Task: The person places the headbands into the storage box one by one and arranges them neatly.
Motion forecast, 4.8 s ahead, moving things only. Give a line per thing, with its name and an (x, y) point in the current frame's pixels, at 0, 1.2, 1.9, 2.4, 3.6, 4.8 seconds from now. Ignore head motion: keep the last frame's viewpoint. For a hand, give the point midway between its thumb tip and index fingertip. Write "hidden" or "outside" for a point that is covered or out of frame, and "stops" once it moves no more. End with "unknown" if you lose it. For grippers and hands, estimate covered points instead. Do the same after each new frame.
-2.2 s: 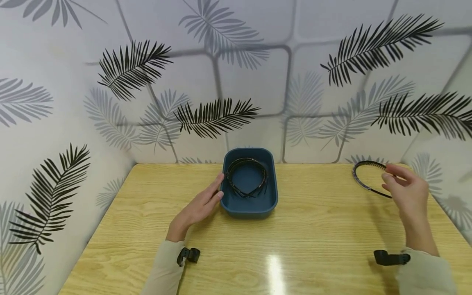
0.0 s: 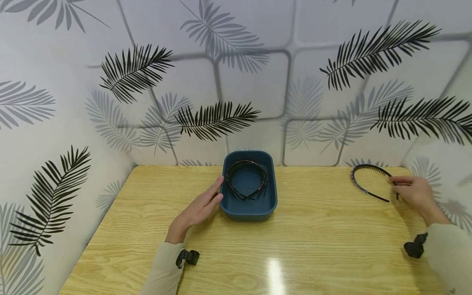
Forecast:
black toothed headband: (374, 182) hidden (363, 179) (358, 176) (333, 172) (304, 166)

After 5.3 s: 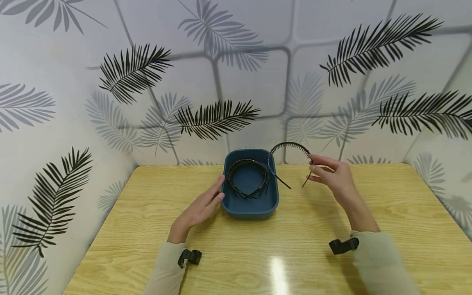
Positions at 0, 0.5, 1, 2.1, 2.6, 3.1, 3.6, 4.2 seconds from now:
black toothed headband: (290, 163) (275, 164) (261, 166) (251, 173) (249, 173) (246, 175) stops
right hand: (305, 160) (291, 161) (279, 164) (269, 168) (265, 165) stops

